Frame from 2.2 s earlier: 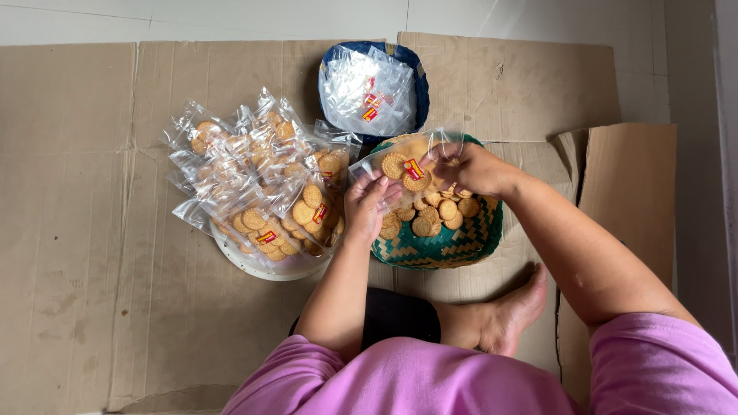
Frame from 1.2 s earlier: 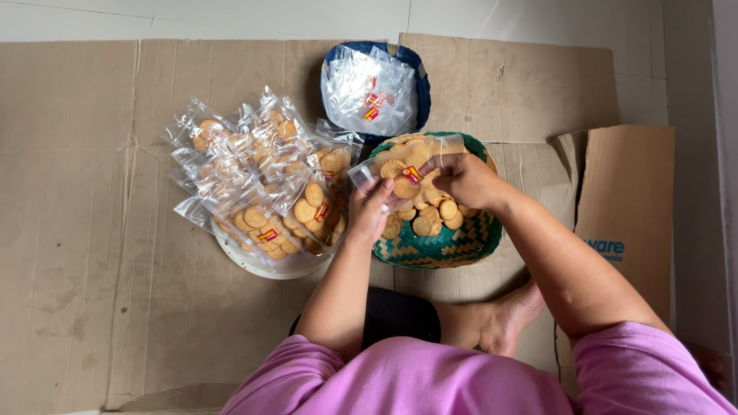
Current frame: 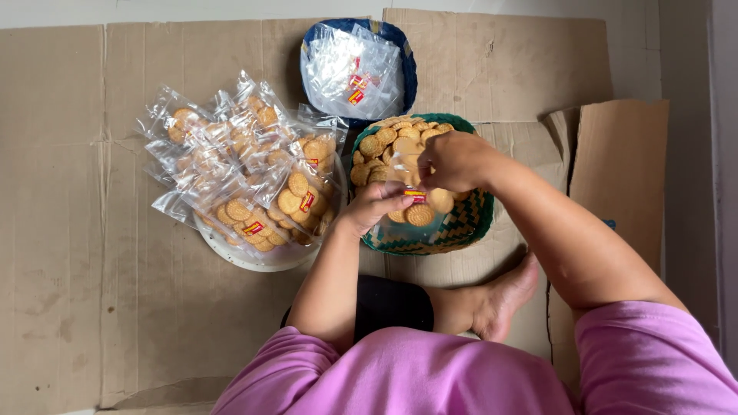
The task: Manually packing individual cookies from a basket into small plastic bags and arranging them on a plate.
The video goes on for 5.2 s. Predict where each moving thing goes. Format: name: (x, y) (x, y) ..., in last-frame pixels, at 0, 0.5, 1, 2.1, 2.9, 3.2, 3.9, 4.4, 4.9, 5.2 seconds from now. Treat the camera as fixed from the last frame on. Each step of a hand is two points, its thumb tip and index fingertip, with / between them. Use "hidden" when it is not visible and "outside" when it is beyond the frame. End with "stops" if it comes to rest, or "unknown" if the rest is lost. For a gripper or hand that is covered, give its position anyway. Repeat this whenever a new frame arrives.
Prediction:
clear plastic bag with red label: (412, 201) (418, 189) (417, 158) (419, 165) (428, 189) (420, 157) (399, 123) (407, 136) (411, 152) (414, 156)
left hand: (411, 200)/(413, 200) (418, 212)/(418, 209) (387, 170)/(404, 171) (396, 177)/(398, 159) (416, 213)/(414, 206) (387, 174)/(392, 155) (358, 152)/(370, 145) (356, 155)/(375, 144) (364, 158)/(378, 146) (367, 162)/(382, 149)
right hand: (424, 186)/(430, 183) (427, 161)/(434, 162) (443, 142)/(451, 146) (457, 177)/(454, 162) (441, 167)/(451, 164) (452, 134)/(458, 138) (417, 185)/(416, 188) (408, 210)/(409, 199) (510, 135)/(518, 116) (499, 137)/(512, 128)

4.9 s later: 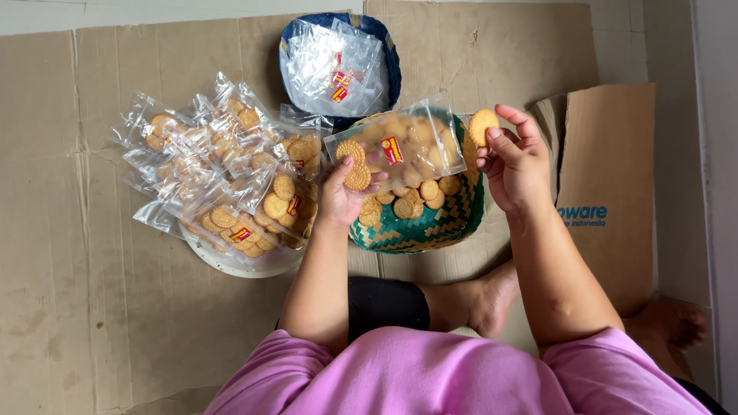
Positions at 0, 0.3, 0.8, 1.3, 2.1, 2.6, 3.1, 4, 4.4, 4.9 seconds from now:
clear plastic bag with red label: (395, 150) (399, 154) (399, 155) (399, 157) (406, 169) (418, 178) (421, 180) (416, 174) (415, 171) (411, 169)
round golden cookie: (483, 127) (473, 133) (478, 138) (473, 144) (398, 176) (406, 177) (409, 176) (410, 170) (405, 167) (399, 168)
left hand: (347, 158)/(361, 144) (351, 161)/(365, 147) (353, 162)/(366, 147) (351, 162)/(365, 148) (364, 163)/(372, 150) (393, 187)/(390, 162) (398, 192)/(395, 177) (404, 188)/(397, 175) (388, 176)/(390, 158) (397, 185)/(393, 175)
right hand: (494, 130)/(501, 110) (483, 132)/(495, 123) (488, 132)/(495, 121) (482, 137)/(488, 125) (453, 180)/(450, 172) (441, 193)/(428, 181) (432, 194)/(425, 175) (411, 187)/(419, 162) (419, 178)/(426, 170) (411, 184)/(410, 155)

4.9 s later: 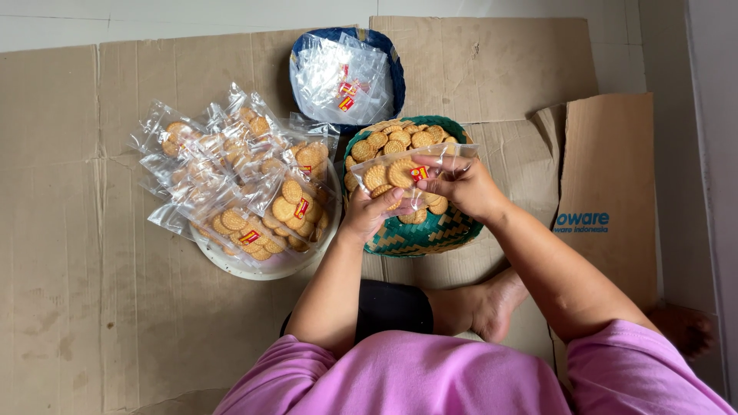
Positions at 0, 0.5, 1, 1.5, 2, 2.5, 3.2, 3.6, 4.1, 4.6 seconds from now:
clear plastic bag with red label: (415, 174) (411, 163) (405, 167) (389, 148) (387, 143) (394, 152) (395, 161) (401, 169) (404, 174) (406, 178)
round golden cookie: (404, 173) (401, 165) (392, 170) (368, 157) (364, 154) (372, 161) (375, 164) (383, 170) (387, 173) (390, 174)
round golden cookie: hidden hidden hidden hidden hidden (463, 125) (432, 146) (417, 177) (400, 185) (400, 191)
left hand: (401, 190)/(398, 180) (387, 175)/(385, 166) (387, 175)/(386, 166) (361, 167)/(364, 152) (356, 161)/(357, 160) (363, 167)/(361, 165) (369, 167)/(368, 163) (377, 171)/(377, 157) (383, 177)/(383, 157) (381, 179)/(388, 160)
right hand: (415, 188)/(414, 160) (418, 178)/(420, 167) (421, 175)/(410, 164) (458, 110)/(451, 111) (419, 215)/(415, 211) (468, 128)/(475, 115) (436, 153)/(439, 136) (435, 181)/(423, 158) (421, 183)/(419, 177) (426, 190)/(435, 191)

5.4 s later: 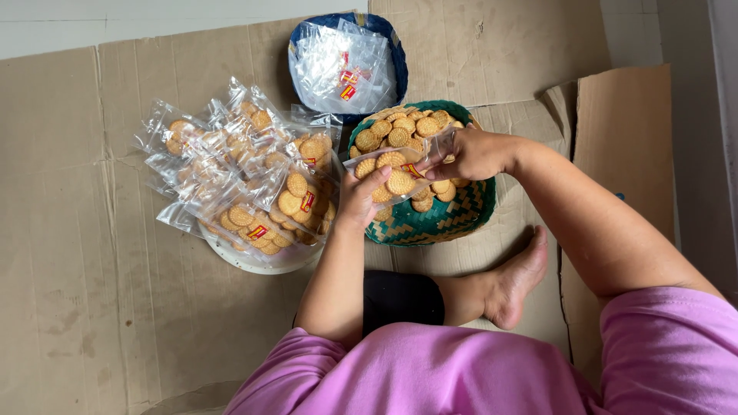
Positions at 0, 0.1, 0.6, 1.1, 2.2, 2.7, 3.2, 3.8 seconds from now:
clear plastic bag with red label: (404, 168) (402, 167) (406, 165) (398, 152) (394, 146) (400, 151) (407, 163) (415, 166)
round golden cookie: (391, 163) (389, 161) (391, 160) (379, 152) (370, 151) (375, 153) (389, 162) hidden
round golden cookie: (400, 181) (399, 180) (402, 178) (394, 169) (387, 165) (390, 170) (400, 181) (407, 183)
round golden cookie: hidden hidden hidden hidden hidden (478, 106) (421, 164) (413, 159)
left hand: (390, 169)/(387, 150) (388, 168)/(385, 149) (395, 176)/(387, 156) (380, 162)/(374, 148) (371, 161)/(367, 154) (376, 163)/(371, 155) (389, 172)/(386, 152) (393, 174)/(390, 157)
right hand: (434, 180)/(426, 173) (431, 182)/(427, 176) (434, 163)/(412, 159) (435, 151)/(435, 141) (418, 194)/(420, 182) (488, 113)/(497, 100) (443, 160)/(436, 155) (447, 156)/(435, 164)

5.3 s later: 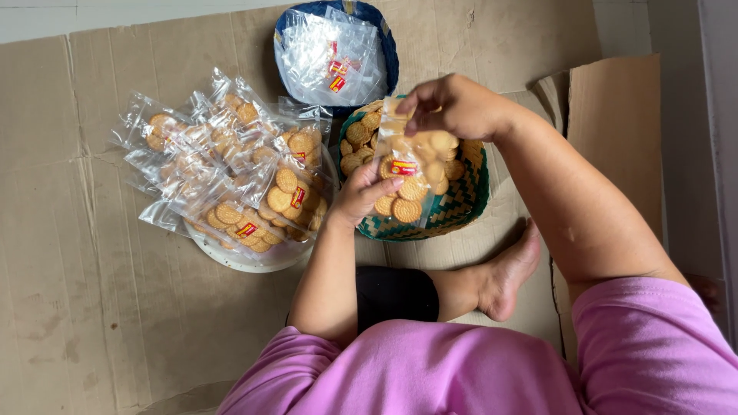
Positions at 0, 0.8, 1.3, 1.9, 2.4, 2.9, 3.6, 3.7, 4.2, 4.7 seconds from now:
clear plastic bag with red label: (405, 167) (388, 154) (401, 160) (414, 169) (412, 175) (411, 184) (407, 174) (406, 173) (402, 168) (398, 162)
round golden cookie: (413, 187) (400, 173) (406, 180) hidden hidden hidden hidden hidden hidden hidden
round golden cookie: (395, 166) (381, 155) (388, 166) hidden hidden hidden hidden hidden hidden hidden
round golden cookie: hidden hidden (451, 132) (439, 121) (424, 158) (424, 178) (418, 170) (418, 169) (413, 165) (408, 166)
left hand: (398, 184)/(405, 168) (386, 170)/(384, 139) (395, 180)/(396, 146) (403, 192)/(406, 160) (408, 192)/(411, 160) (410, 200)/(413, 160) (412, 195)/(410, 160) (412, 192)/(410, 161) (406, 179)/(404, 154) (397, 178)/(397, 154)
right hand: (422, 128)/(400, 116) (413, 195)/(417, 195) (444, 138)/(448, 132) (440, 125)/(447, 111) (430, 157)/(424, 140) (419, 169)/(435, 165) (411, 159)/(418, 157) (410, 160)/(421, 158) (412, 145)/(407, 146) (410, 129)/(404, 126)

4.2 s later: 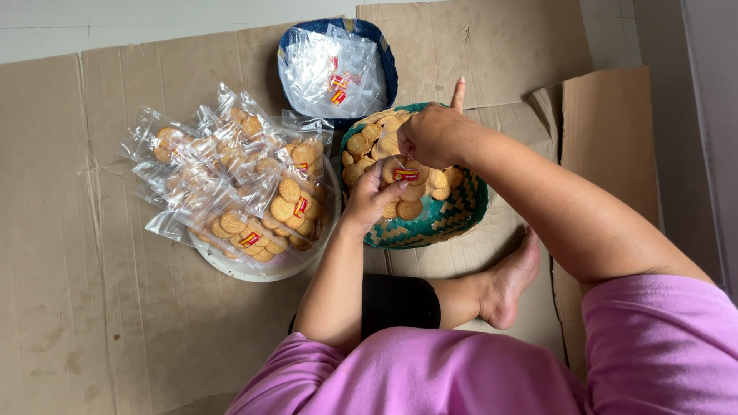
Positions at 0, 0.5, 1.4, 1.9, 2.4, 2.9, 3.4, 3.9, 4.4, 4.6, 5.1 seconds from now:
clear plastic bag with red label: (405, 175) (400, 169) (392, 165) (413, 176) (413, 183) (409, 182) (403, 178) (386, 166) (391, 179) (398, 181) (398, 187)
round golden cookie: hidden hidden (451, 144) (462, 105) (423, 162) (407, 164) (395, 161) (374, 155) (379, 170) (386, 172) hidden
round golden cookie: hidden hidden hidden hidden hidden hidden hidden hidden hidden (426, 110) (407, 159)
left hand: (409, 185)/(406, 161) (400, 185)/(399, 162) (389, 180)/(387, 157) (402, 197)/(407, 167) (412, 199)/(412, 174) (413, 197)/(411, 169) (400, 178)/(402, 168) (382, 167)/(382, 159) (397, 177)/(395, 159) (401, 183)/(400, 169) (405, 189)/(402, 177)
right hand: (414, 153)/(409, 153) (412, 137)/(407, 134) (459, 140)/(459, 142) (477, 108)/(492, 90) (423, 171)/(427, 153) (415, 162)/(414, 151) (405, 149)/(401, 141) (433, 166)/(439, 166) (445, 167)/(447, 152) (427, 110)/(442, 90) (416, 157)/(414, 152)

